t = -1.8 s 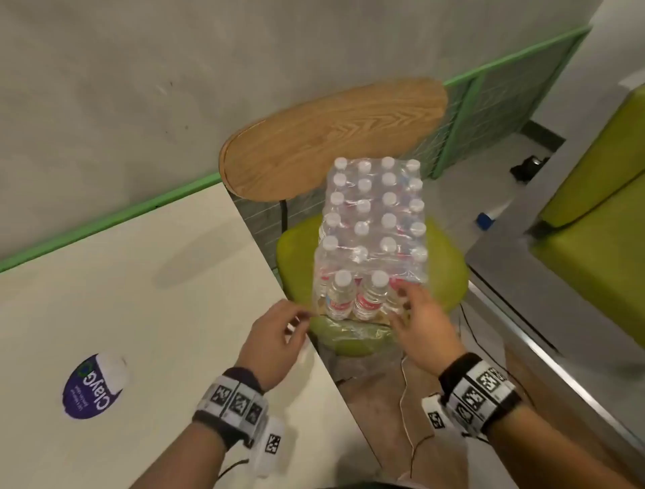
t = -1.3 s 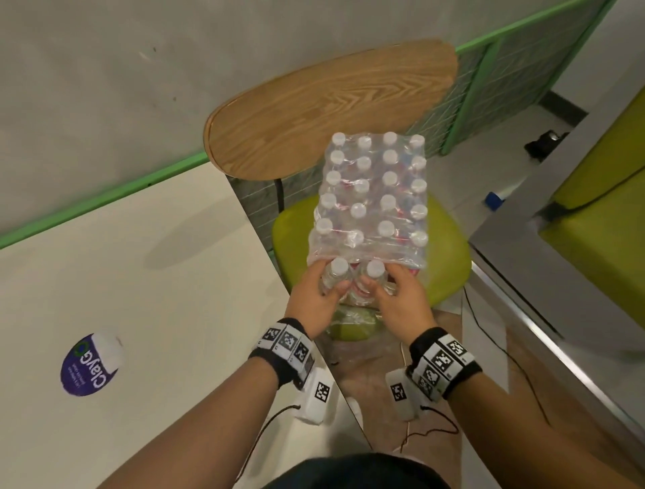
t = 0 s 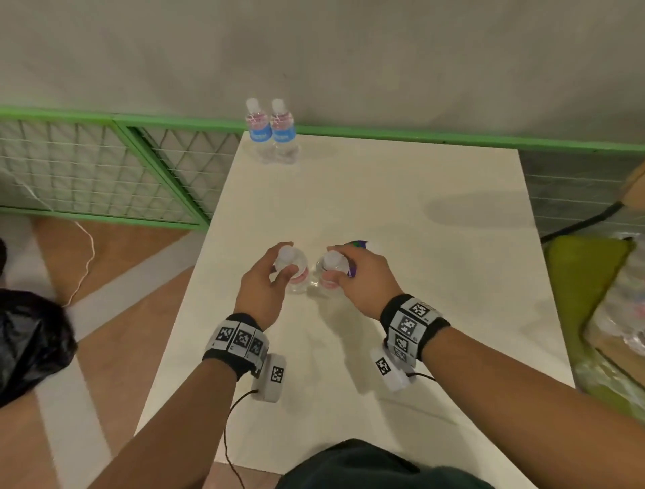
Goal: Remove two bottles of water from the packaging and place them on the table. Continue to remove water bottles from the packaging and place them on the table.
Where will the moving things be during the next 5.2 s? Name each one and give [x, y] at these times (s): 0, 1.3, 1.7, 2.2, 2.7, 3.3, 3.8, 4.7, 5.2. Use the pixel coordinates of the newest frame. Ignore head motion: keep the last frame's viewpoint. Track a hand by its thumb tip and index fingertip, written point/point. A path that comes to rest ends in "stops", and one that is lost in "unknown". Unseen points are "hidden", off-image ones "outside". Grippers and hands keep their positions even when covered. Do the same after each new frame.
small water bottle with pink label: [293, 268] [291, 229] stops
small water bottle with pink label: [331, 270] [319, 251] stops
small water bottle with pink label: outside outside outside outside outside [503, 363] [314, 317] [317, 277] [319, 278]
small water bottle with pink label: outside outside outside outside outside [621, 412] [442, 333] [358, 273] [356, 277]
left hand: [293, 267]/[292, 246] [391, 326]/[406, 320] [606, 410]/[606, 403] outside outside [566, 361]/[544, 323] [333, 323]/[326, 309] [332, 290]/[313, 264] [365, 286]/[375, 258]
right hand: [330, 275]/[327, 253] [506, 393]/[500, 376] outside outside outside outside [441, 353]/[456, 332] [360, 287]/[364, 259] [467, 325]/[466, 321]

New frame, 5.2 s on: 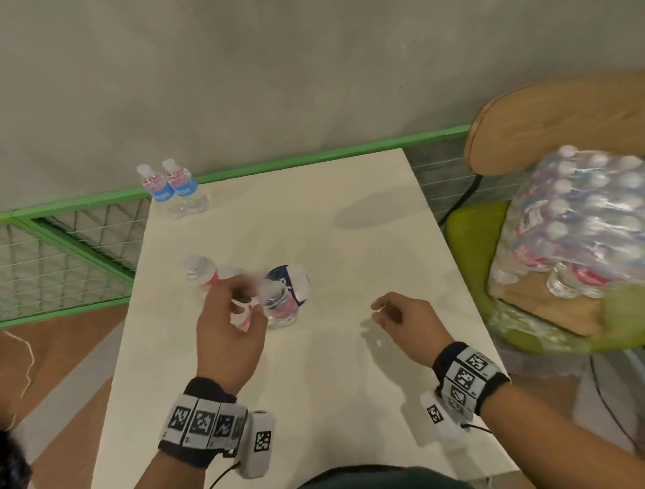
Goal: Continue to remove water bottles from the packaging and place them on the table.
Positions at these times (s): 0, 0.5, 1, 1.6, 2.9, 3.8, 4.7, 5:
small water bottle with pink label: [533, 253] [533, 253] [541, 258] [608, 332] [494, 303] [321, 244] [305, 216] [305, 216]
small water bottle with pink label: [594, 273] [594, 273] [594, 273] [594, 273] [613, 337] [356, 234] [341, 206] [341, 206]
left hand: [260, 310]/[256, 284] [533, 291]/[532, 266] [563, 238]/[573, 236] [612, 296]/[614, 290] [523, 305]/[502, 274] [324, 259]/[307, 230] [323, 226]/[288, 193] [427, 300]/[442, 293]
right hand: [376, 316]/[374, 313] [559, 325]/[553, 311] [534, 265]/[539, 262] [598, 314]/[593, 320] [602, 329]/[599, 318] [350, 242]/[354, 215] [362, 232]/[367, 208] [474, 310]/[467, 306]

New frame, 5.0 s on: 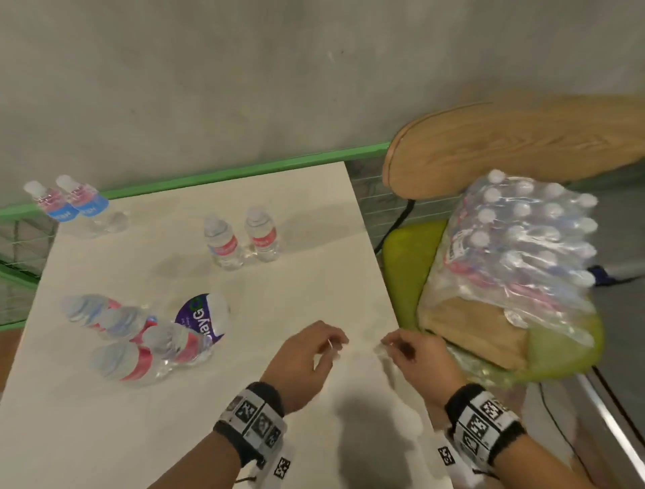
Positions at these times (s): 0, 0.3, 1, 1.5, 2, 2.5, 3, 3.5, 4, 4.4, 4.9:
small water bottle with pink label: [468, 257] [468, 257] [468, 257] [471, 314] [364, 330] [259, 274] [266, 256] [268, 246] stops
small water bottle with pink label: [502, 276] [502, 276] [502, 276] [516, 294] [506, 336] [390, 328] [312, 252] [297, 231] stops
left hand: [332, 348]/[347, 341] [458, 372]/[471, 365] [469, 283]/[463, 279] [473, 325]/[469, 320] [366, 327]/[352, 339] [274, 286]/[255, 275] [275, 269]/[262, 256] [278, 261]/[263, 246] [296, 314]/[295, 294] [458, 365]/[463, 367] unknown
right hand: [390, 351]/[382, 348] [497, 360]/[490, 348] [511, 372]/[492, 344] [487, 314]/[484, 313] [485, 331]/[486, 336] [374, 332]/[383, 324] [306, 264]/[314, 237] [288, 249]/[301, 225] [378, 308]/[377, 296] [502, 343]/[503, 339] [525, 340]/[516, 350]

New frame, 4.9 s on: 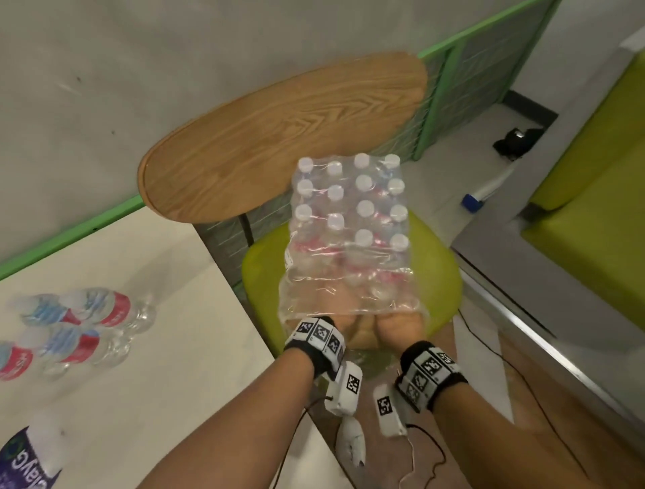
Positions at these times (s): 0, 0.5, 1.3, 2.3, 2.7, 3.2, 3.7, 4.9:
small water bottle with pink label: [361, 257] [348, 271] [161, 423] [23, 399] [32, 379] [22, 387] stops
small water bottle with pink label: [395, 268] [385, 277] [305, 380] [71, 376] [73, 363] stops
small water bottle with pink label: [335, 234] [335, 234] [335, 234] [335, 234] [335, 234] [335, 234] [335, 234] [327, 298]
small water bottle with pink label: [365, 219] [365, 219] [365, 219] [365, 219] [365, 219] [365, 219] [365, 219] [357, 263]
right hand: [381, 319]/[379, 331] [384, 321]/[379, 318] [307, 395]/[307, 372] [85, 396]/[82, 363] [82, 386]/[85, 349] [85, 431]/[100, 376] [345, 329]/[343, 326] [354, 297]/[356, 295]

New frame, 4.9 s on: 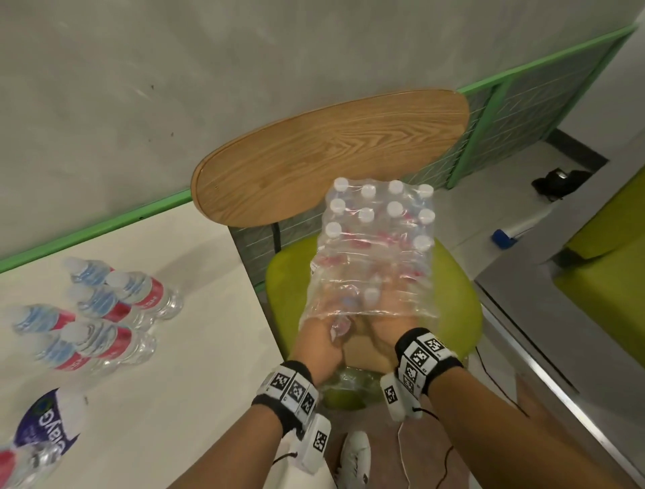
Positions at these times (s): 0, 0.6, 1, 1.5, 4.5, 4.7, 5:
small water bottle with pink label: [344, 315] [192, 416] [62, 438] [74, 380] [88, 362] stops
small water bottle with pink label: [377, 285] [332, 369] [177, 413] [120, 350] [141, 330] stops
small water bottle with pink label: [330, 249] [330, 249] [330, 249] hidden hidden [341, 322] [254, 420]
small water bottle with pink label: [415, 263] [415, 263] hidden hidden [396, 291] [390, 316] [323, 391]
left hand: [335, 339]/[354, 321] [195, 431]/[176, 399] [74, 437]/[51, 417] [73, 386]/[58, 359] unknown
right hand: [371, 318]/[372, 317] [329, 382]/[334, 355] [167, 416]/[190, 383] [97, 350]/[119, 326] [390, 338]/[391, 337] [390, 337]/[381, 334] [327, 394]/[341, 377]

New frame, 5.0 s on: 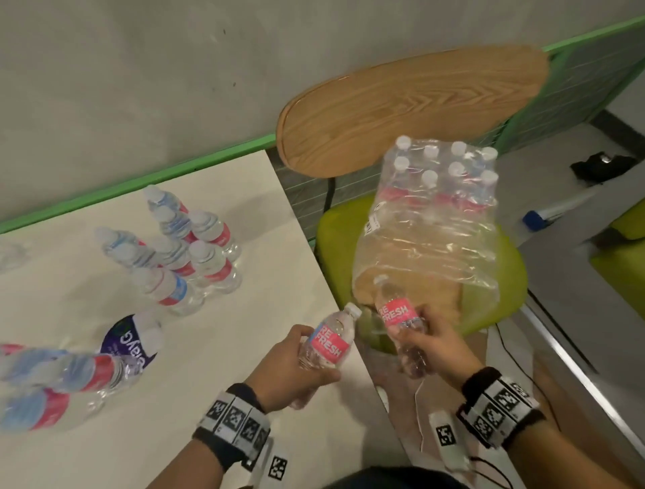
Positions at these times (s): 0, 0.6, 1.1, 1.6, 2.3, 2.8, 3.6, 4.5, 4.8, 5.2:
small water bottle with pink label: [329, 345] [76, 470] [84, 407] [95, 392] [86, 391] stops
small water bottle with pink label: [400, 321] [182, 409] [141, 373] [137, 368] stops
small water bottle with pink label: [424, 196] [424, 196] [424, 196] [424, 196] [424, 196] [424, 196] [413, 263] [208, 364] [154, 420] [112, 411]
small water bottle with pink label: [451, 188] [451, 188] [451, 188] [451, 188] [451, 188] [451, 188] [451, 188] [399, 306] [278, 358] [168, 362]
left hand: [341, 373]/[322, 338] [116, 473]/[85, 447] [111, 421]/[88, 396] [117, 412]/[93, 382] [244, 378]/[256, 373] [418, 281]/[409, 278] [418, 276]/[421, 263] [228, 370]/[200, 346] [171, 427]/[144, 399] [120, 426]/[91, 398]
right hand: [392, 331]/[401, 319] [172, 448]/[187, 406] [140, 393]/[137, 356] [137, 393]/[133, 350] [356, 372]/[351, 360] [444, 289]/[435, 277] [438, 206]/[443, 203] [389, 331]/[398, 291] [274, 369]/[282, 325] [171, 374]/[163, 338]

